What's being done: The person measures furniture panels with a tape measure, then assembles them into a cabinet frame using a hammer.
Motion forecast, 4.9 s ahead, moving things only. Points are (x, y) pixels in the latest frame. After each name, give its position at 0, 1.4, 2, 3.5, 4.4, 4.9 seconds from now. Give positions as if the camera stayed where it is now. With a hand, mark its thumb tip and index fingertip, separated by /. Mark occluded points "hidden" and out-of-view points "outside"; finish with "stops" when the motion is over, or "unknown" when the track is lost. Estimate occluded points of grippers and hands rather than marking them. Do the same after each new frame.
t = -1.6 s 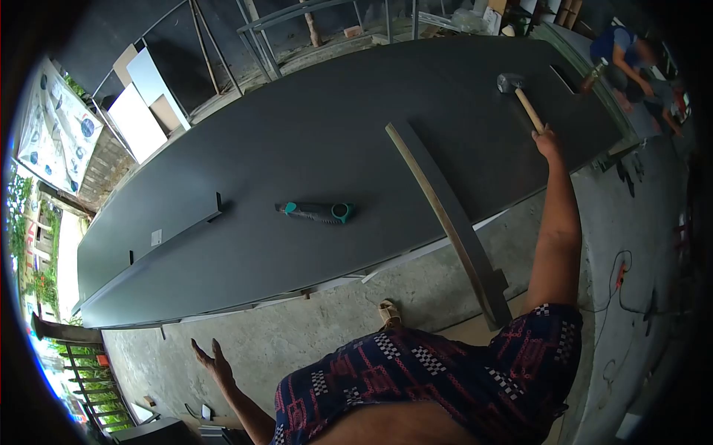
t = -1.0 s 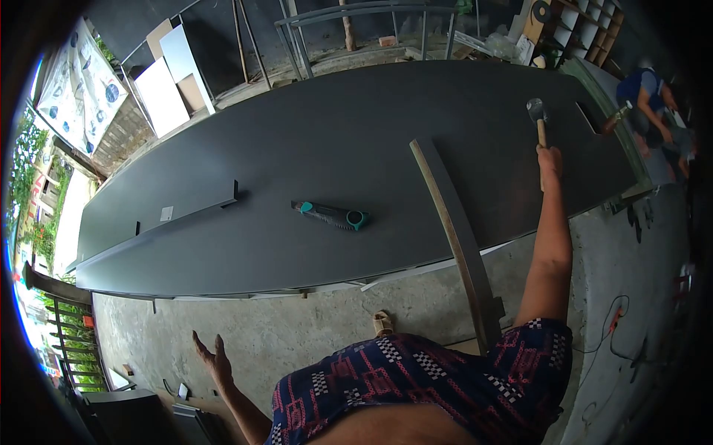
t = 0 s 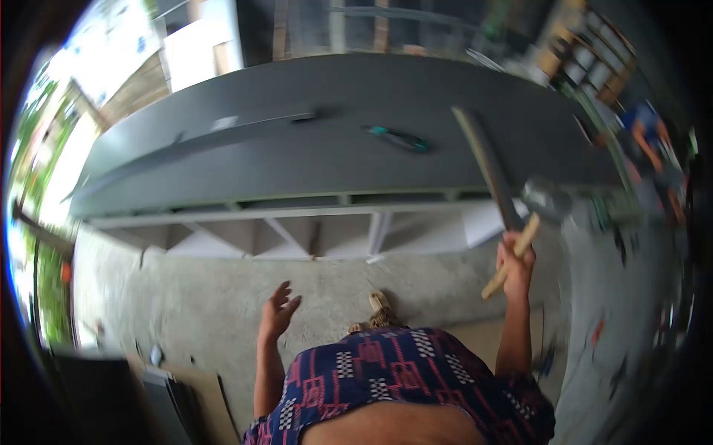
rubber mallet with wooden handle: (528, 231) (162, 317) (122, 299) (81, 310) (52, 311) hidden
left hand: (299, 299)/(288, 283) (212, 420)/(208, 420) (170, 397)/(171, 400) (114, 371)/(119, 377) (57, 348)/(55, 354) unknown
right hand: (501, 246)/(507, 239) (169, 330)/(176, 332) (128, 311)/(131, 307) (85, 315)/(86, 311) (51, 309)/(54, 309) unknown

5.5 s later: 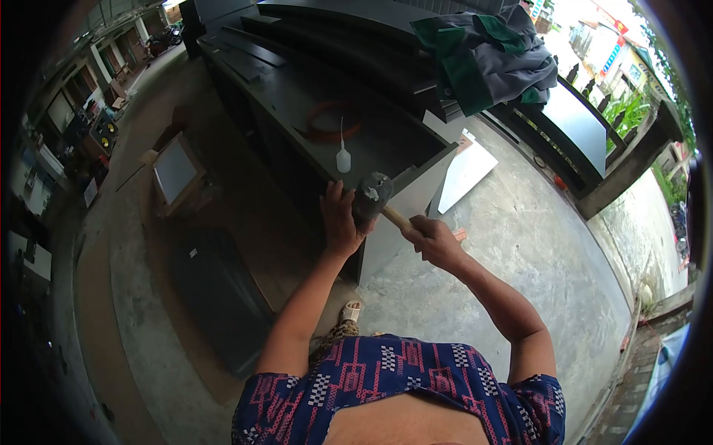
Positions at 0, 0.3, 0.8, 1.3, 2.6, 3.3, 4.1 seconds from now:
rubber mallet with wooden handle: (392, 216) (391, 223) (469, 178) (472, 166) (475, 164) (491, 173) (487, 166)
gray utility knife: (403, 178) (403, 178) (403, 178) (403, 178) (416, 161) (445, 155) (425, 137)
left hand: (377, 219)/(353, 191) (377, 228)/(356, 198) (374, 233)/(359, 204) (385, 204)/(379, 194) (411, 165)/(407, 165) (443, 158)/(441, 149) (423, 144)/(421, 133)
right hand: (405, 229)/(412, 237) (406, 240)/(412, 242) (473, 191)/(469, 196) (476, 174)/(473, 183) (480, 171)/(478, 181) (494, 182)/(489, 191) (491, 175)/(486, 184)

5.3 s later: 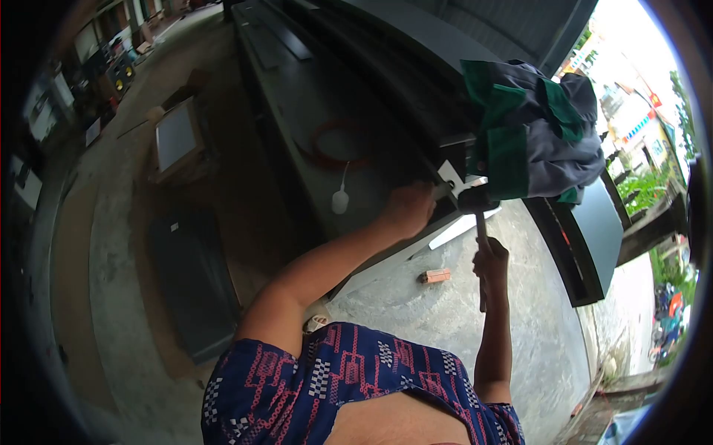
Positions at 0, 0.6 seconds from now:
rubber mallet with wooden handle: (480, 222) (442, 238)
gray utility knife: (438, 191) (305, 229)
left hand: (432, 205)/(432, 187) (306, 250)/(300, 233)
right hand: (482, 238)/(477, 242) (437, 250)/(431, 247)

